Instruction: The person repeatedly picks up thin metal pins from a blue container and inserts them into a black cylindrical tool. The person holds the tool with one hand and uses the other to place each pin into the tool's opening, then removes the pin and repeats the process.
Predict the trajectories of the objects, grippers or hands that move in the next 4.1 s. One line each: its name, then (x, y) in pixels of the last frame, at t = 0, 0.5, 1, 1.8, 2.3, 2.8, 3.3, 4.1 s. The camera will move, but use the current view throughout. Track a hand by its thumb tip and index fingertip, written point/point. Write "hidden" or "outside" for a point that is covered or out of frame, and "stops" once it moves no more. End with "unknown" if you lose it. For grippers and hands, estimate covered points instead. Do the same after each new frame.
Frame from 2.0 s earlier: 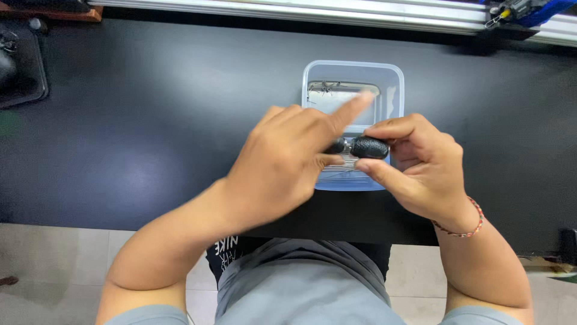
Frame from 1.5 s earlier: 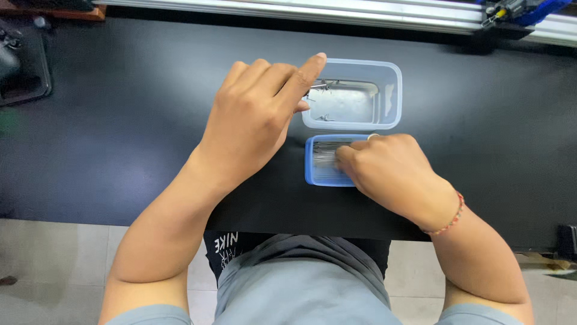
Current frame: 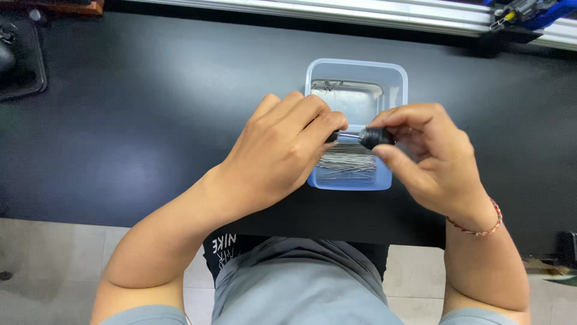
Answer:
black-handled tool with thin metal shaft: (332, 136) (335, 143) (328, 142) (341, 144) (342, 145) (347, 151) (301, 89) (327, 165)
black cylindrical tool with holed metal tip: (377, 138) (361, 142) (378, 148) (373, 144) (377, 145) (376, 153) (400, 158) (415, 170)
thin metal pin: (361, 150) (358, 164) (355, 177) hidden hidden hidden hidden hidden
left hand: (320, 128)/(337, 128) (331, 147)/(345, 131) (329, 133)/(364, 131) (333, 136)/(358, 97) (342, 139)/(361, 99) (336, 135)/(369, 107) (298, 103)/(317, 48) (344, 187)/(349, 166)
right hand: (379, 149)/(389, 123) (381, 146)/(365, 144) (391, 121)/(398, 194) (372, 158)/(378, 133) (376, 157)/(381, 133) (358, 164)/(376, 140) (366, 148)/(373, 150) (374, 149)/(366, 161)

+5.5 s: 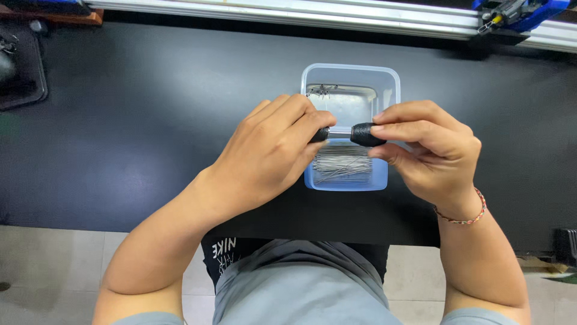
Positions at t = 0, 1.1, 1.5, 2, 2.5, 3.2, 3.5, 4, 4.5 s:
black-handled tool with thin metal shaft: (319, 135) (312, 138) (317, 141) (318, 143) (317, 141) (294, 99) (299, 92) (317, 123) (320, 129)
black cylindrical tool with holed metal tip: (368, 135) (359, 145) (366, 149) (368, 152) (367, 152) (402, 132) hidden hidden hidden
left hand: (317, 138)/(327, 125) (304, 137)/(339, 127) (304, 140)/(354, 131) (306, 143)/(356, 136) (304, 142)/(354, 136) (287, 102)/(313, 60) (288, 90)/(311, 63) (318, 131)/(337, 104) (318, 137)/(343, 109)
right hand: (367, 148)/(377, 134) (371, 162)/(371, 113) (373, 118)/(371, 191) (378, 120)/(381, 187) (379, 122)/(385, 186) (387, 129)/(401, 128) (361, 163)/(367, 178) (350, 168)/(370, 171) (359, 163)/(368, 174)

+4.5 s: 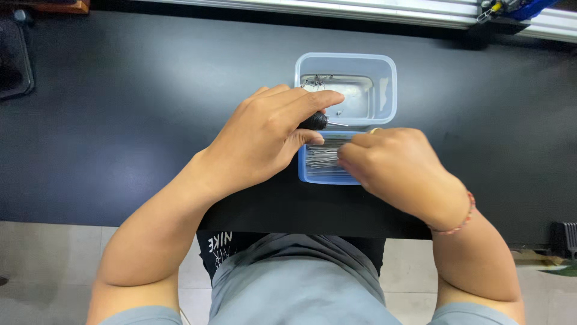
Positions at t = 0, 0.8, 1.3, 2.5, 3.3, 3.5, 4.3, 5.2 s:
black-handled tool with thin metal shaft: (313, 121) (318, 159) (326, 153) (326, 143) (305, 132) (326, 140) (308, 132) (294, 90)
black cylindrical tool with holed metal tip: hidden (395, 154) (400, 150) (357, 141) (355, 140) (361, 139) (357, 142) (392, 155)
thin metal pin: hidden hidden (347, 130) hidden hidden (337, 154) hidden hidden
left hand: (311, 130)/(337, 101) (331, 177)/(339, 161) (333, 163)/(345, 147) (328, 141)/(329, 131) (297, 129)/(336, 125) (304, 129)/(346, 89) (297, 132)/(343, 124) (289, 92)/(309, 53)
right hand: (354, 155)/(363, 166) (360, 139)/(350, 149) (356, 138)/(368, 107) (370, 135)/(368, 174) (381, 128)/(351, 127) (360, 151)/(365, 128) (379, 126)/(352, 129) (363, 155)/(366, 171)

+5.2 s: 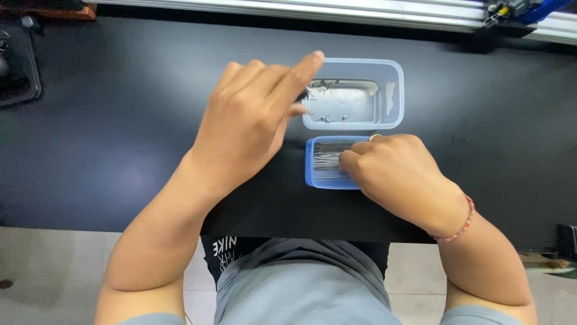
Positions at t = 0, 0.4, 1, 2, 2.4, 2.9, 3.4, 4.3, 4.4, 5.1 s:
black-handled tool with thin metal shaft: (302, 95) (312, 147) (330, 166) (331, 140) (336, 143) (343, 149) (341, 150) (316, 136) (344, 143) (304, 99)
black cylindrical tool with holed metal tip: (401, 160) (419, 168) hidden (359, 139) (375, 144) (370, 149) (370, 151) (367, 145) (368, 144) (384, 159)
left hand: (297, 97)/(318, 59) (322, 165)/(342, 138) (342, 181)/(358, 165) (321, 140)/(340, 127) (327, 130)/(366, 123) (324, 134)/(363, 113) (315, 134)/(364, 112) (321, 130)/(361, 108) (319, 120)/(364, 97) (308, 111)/(324, 62)
right hand: (369, 160)/(373, 176) (378, 162)/(386, 163) (359, 154)/(358, 154) (379, 145)/(364, 135) (387, 117)/(385, 185) (384, 117)/(386, 186) (384, 121)/(379, 189) (354, 159)/(371, 132) (356, 161)/(370, 130) (354, 157)/(367, 176)

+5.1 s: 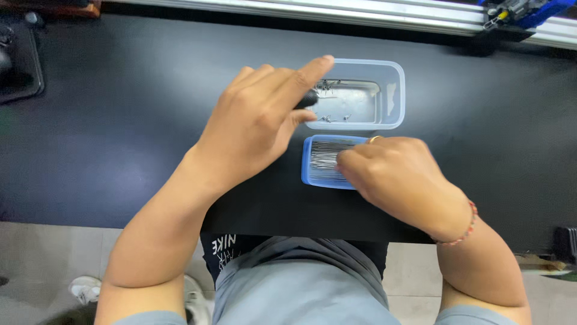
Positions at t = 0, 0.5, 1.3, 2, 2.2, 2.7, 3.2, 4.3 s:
black-handled tool with thin metal shaft: (306, 99) (313, 129) (330, 160) (328, 131) (333, 138) (334, 139) (343, 144) (339, 144)
black cylindrical tool with holed metal tip: (384, 159) (396, 170) (382, 151) (370, 134) (358, 138) (368, 141) (369, 143) (371, 144)
left hand: (309, 111)/(326, 63) (322, 145)/(342, 113) (343, 177)/(356, 161) (321, 131)/(334, 122) (320, 137)/(341, 126) (334, 138)/(338, 130) (336, 133)/(352, 125) (336, 137)/(359, 100)
right hand: (354, 157)/(367, 176) (369, 158)/(372, 161) (363, 150)/(357, 154) (377, 144)/(380, 128) (363, 150)/(366, 136) (369, 156)/(362, 129) (369, 157)/(379, 130) (373, 151)/(374, 136)

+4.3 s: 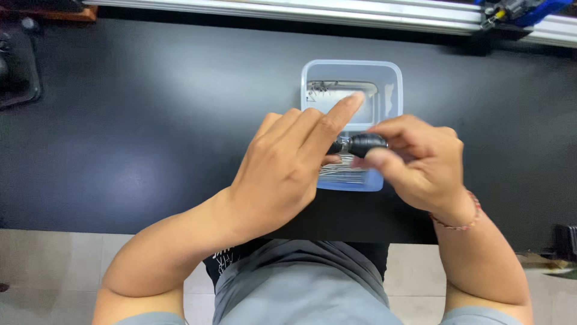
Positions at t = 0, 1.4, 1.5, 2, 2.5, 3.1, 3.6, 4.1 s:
black-handled tool with thin metal shaft: (335, 145) (314, 113) (314, 124) (326, 165) (332, 160) (334, 142) (330, 140) (335, 147)
black cylindrical tool with holed metal tip: (368, 145) (393, 168) (394, 170) (413, 165) (386, 153) (359, 141) (365, 140) (363, 146)
left hand: (332, 138)/(355, 101) (317, 125)/(337, 82) (323, 137)/(339, 101) (340, 186)/(347, 165) (344, 175)/(359, 157) (320, 141)/(340, 130) (323, 146)/(337, 128) (314, 139)/(343, 128)
right hand: (370, 152)/(371, 137) (352, 161)/(361, 163) (362, 161)/(366, 161) (371, 145)/(363, 158) (364, 141)/(362, 132) (357, 166)/(364, 141) (366, 156)/(359, 131) (363, 158)/(374, 135)

